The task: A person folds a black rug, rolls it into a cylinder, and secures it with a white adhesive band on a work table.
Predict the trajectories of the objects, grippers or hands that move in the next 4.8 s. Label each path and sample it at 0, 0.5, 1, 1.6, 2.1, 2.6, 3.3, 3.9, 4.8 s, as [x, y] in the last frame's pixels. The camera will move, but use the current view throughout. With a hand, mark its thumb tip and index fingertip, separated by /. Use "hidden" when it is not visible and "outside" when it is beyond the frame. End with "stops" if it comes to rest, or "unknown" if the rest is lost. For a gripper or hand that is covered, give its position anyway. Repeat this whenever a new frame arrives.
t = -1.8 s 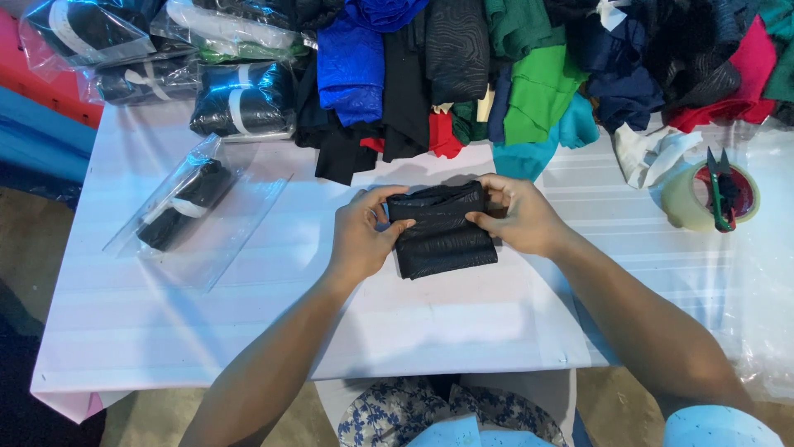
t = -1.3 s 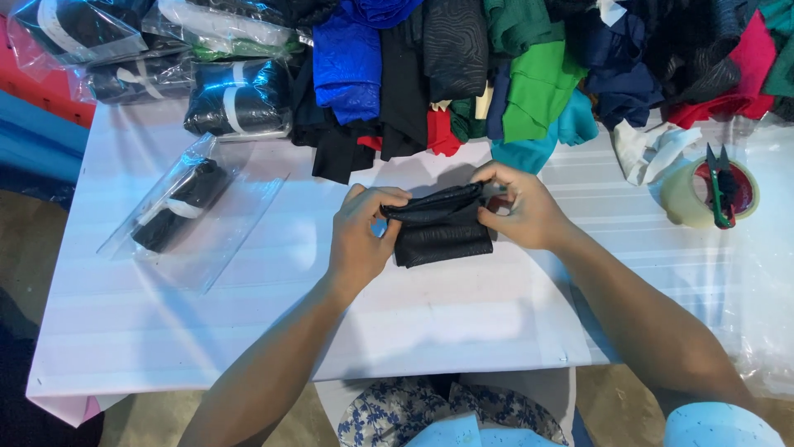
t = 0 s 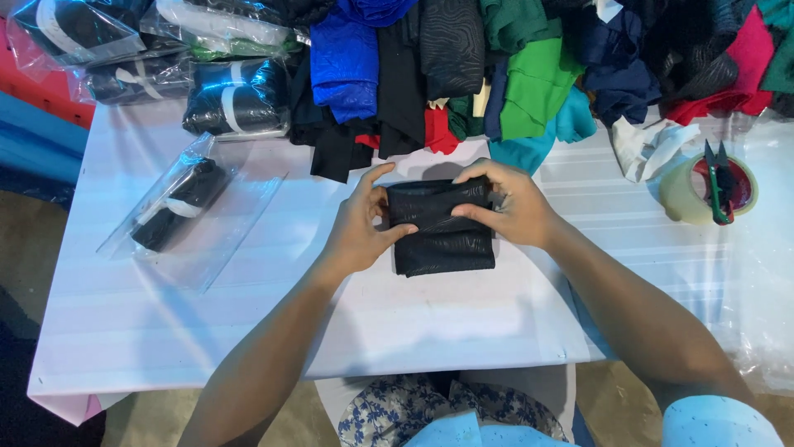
black patterned cloth rug: [442, 227] [447, 242] [448, 243] [456, 247] [450, 253] [448, 238] [437, 221] [435, 198] [480, 225]
left hand: [410, 227]/[394, 168] [401, 234]/[421, 230] [416, 276]/[421, 250] [455, 272]/[445, 214] [455, 278]/[437, 233] [439, 254]/[432, 240] [402, 232]/[417, 201] [425, 232]/[427, 231] [484, 276]/[476, 260]
right hand: [455, 210]/[454, 179] [460, 233]/[454, 223] [487, 240]/[467, 246] [474, 267]/[482, 248] [467, 270]/[446, 233] [472, 252]/[444, 210] [457, 214]/[447, 200] [466, 238]/[461, 165] [483, 182]/[501, 176]

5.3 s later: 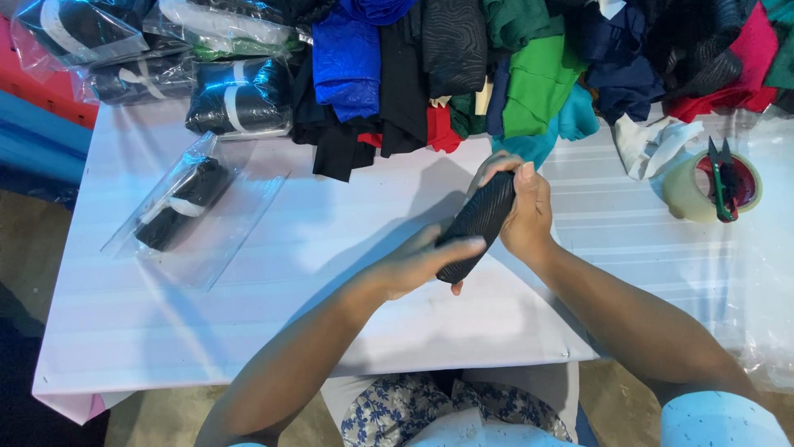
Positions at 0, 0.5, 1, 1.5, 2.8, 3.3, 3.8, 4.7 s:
black patterned cloth rug: [478, 226] [468, 229] [458, 239] [459, 264] [420, 194] [462, 221] [423, 195] [460, 207]
white fabric band: [651, 145] [651, 145] [651, 145] [651, 145] [531, 140] [554, 182] [488, 204] [437, 179]
left hand: [485, 245]/[482, 255] [455, 199]/[471, 255] [453, 253]/[465, 261] [476, 308]/[483, 292] [454, 212]/[447, 212] [467, 259]/[474, 221] [444, 226]/[440, 192] [435, 200]/[449, 175]
right hand: [530, 162]/[485, 184] [511, 188]/[477, 176] [481, 218]/[474, 197] [504, 263]/[469, 229] [551, 135]/[557, 109] [454, 183]/[470, 141] [458, 212]/[466, 193] [457, 243]/[474, 240]

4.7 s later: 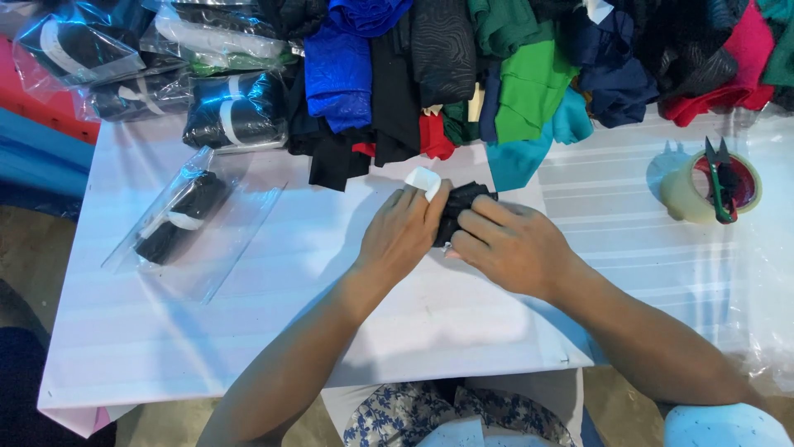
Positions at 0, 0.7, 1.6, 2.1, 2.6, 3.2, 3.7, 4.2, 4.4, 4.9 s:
black patterned cloth rug: [453, 214] [455, 228] [456, 233] [449, 236] [451, 236] [453, 226] [445, 233] [446, 229] [448, 228] [440, 228]
white fabric band: [428, 186] [456, 232] [451, 227] [437, 233] [442, 229] [443, 211] [431, 209] [436, 207] [441, 206] [439, 200]
left hand: [429, 207]/[441, 181] [459, 237]/[464, 184] [439, 242]/[448, 206] [449, 234]/[441, 221] [450, 228]/[456, 219] [440, 218]/[432, 205] [438, 226]/[435, 201] [439, 225]/[447, 187] [458, 223]/[447, 191] [434, 222]/[436, 190]
right hand: [450, 250]/[467, 246] [458, 254]/[475, 231] [460, 226]/[465, 224] [446, 233]/[455, 228] [461, 221]/[475, 225] [460, 209]/[474, 222] [457, 187]/[443, 194] [467, 175]/[451, 174] [463, 177]/[450, 172] [472, 173]/[453, 174]

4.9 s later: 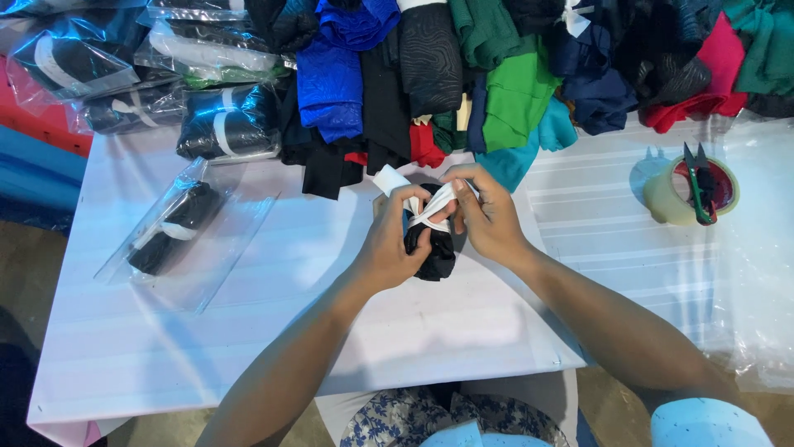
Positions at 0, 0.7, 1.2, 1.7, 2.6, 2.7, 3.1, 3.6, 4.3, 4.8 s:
black patterned cloth rug: [432, 237] [427, 237] [423, 238] [426, 238] [420, 230] [421, 229] [426, 212] [431, 227] [443, 228] [443, 227]
white fabric band: [429, 210] [421, 210] [417, 210] [412, 211] [413, 211] [417, 206] [419, 197] [414, 217] [431, 222] [431, 220]
left hand: [426, 231]/[426, 200] [432, 225]/[420, 194] [419, 226]/[414, 190] [414, 233]/[418, 186] [410, 221]/[405, 202] [403, 204]/[400, 204] [384, 185]/[380, 202] [396, 191]/[394, 186] [400, 194]/[410, 188] [408, 213]/[422, 194]
right hand: [461, 183]/[443, 184] [444, 199]/[436, 196] [433, 202]/[432, 202] [431, 216]/[429, 212] [430, 205]/[426, 209] [436, 198]/[431, 204] [466, 178]/[461, 185] [453, 187]/[447, 195] [470, 181]/[460, 195] [461, 196]/[452, 192]

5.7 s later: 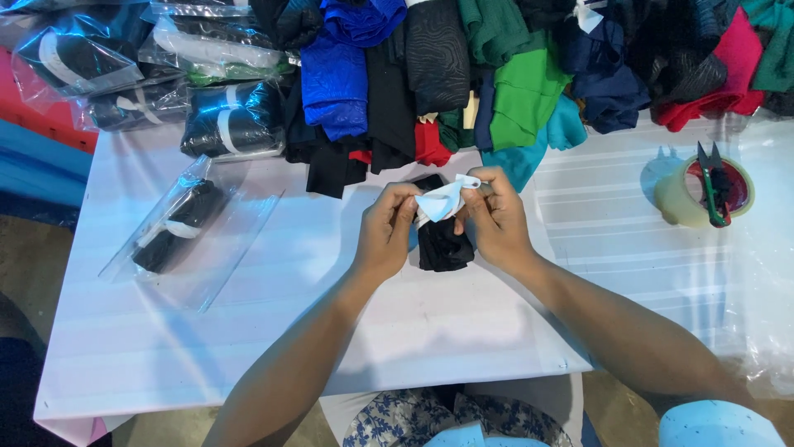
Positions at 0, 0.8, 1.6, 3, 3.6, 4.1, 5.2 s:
white fabric band: [440, 202] [436, 205] [448, 220] [453, 209] [431, 209] [433, 212] [433, 215]
left hand: [411, 198]/[424, 196] [404, 198]/[416, 201] [434, 219]/[427, 176] [444, 217]/[433, 226] [431, 207]/[418, 213] [431, 207]/[423, 212] [422, 204]/[420, 206]
right hand: [470, 189]/[460, 185] [458, 185]/[463, 182] [448, 198]/[452, 187] [474, 188]/[464, 190] [447, 212]/[430, 191] [444, 213]/[437, 196] [435, 219]/[431, 209]

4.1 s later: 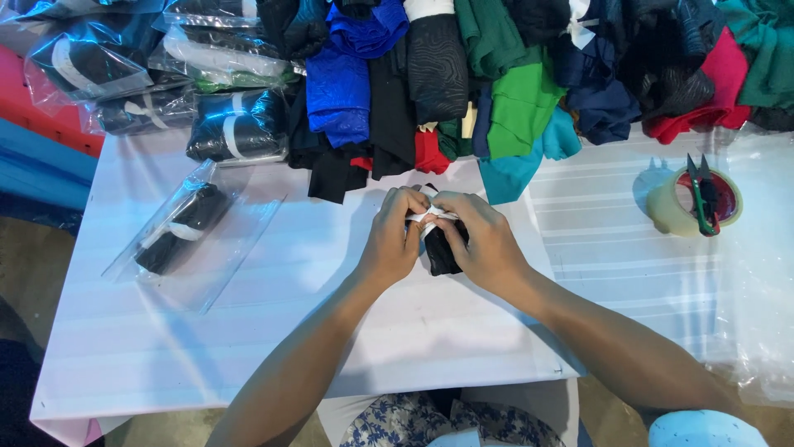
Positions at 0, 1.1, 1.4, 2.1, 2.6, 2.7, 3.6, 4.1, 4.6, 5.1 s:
black patterned cloth rug: [442, 233] [441, 232] [439, 232] [440, 226] [428, 224] [428, 219] [432, 222] [431, 217] [446, 215] [446, 220]
white fabric band: [432, 215] [431, 218] [426, 216] [436, 217] [432, 224] [433, 221] [430, 225] [430, 222] [458, 214] [447, 222]
left hand: [430, 211]/[422, 215] [421, 207]/[419, 210] [422, 206]/[419, 209] [405, 203]/[400, 210] [408, 204]/[393, 185] [413, 209]/[401, 177] [395, 200]/[404, 200] [402, 202]/[406, 194] [421, 224]/[429, 196] [440, 242]/[440, 194]
right hand: [442, 216]/[436, 199] [434, 222]/[430, 212] [436, 215]/[432, 221] [464, 192]/[477, 224] [444, 245]/[441, 202] [451, 236]/[440, 198] [437, 245]/[440, 201] [438, 233]/[441, 198] [457, 219]/[445, 188] [461, 226]/[450, 186]

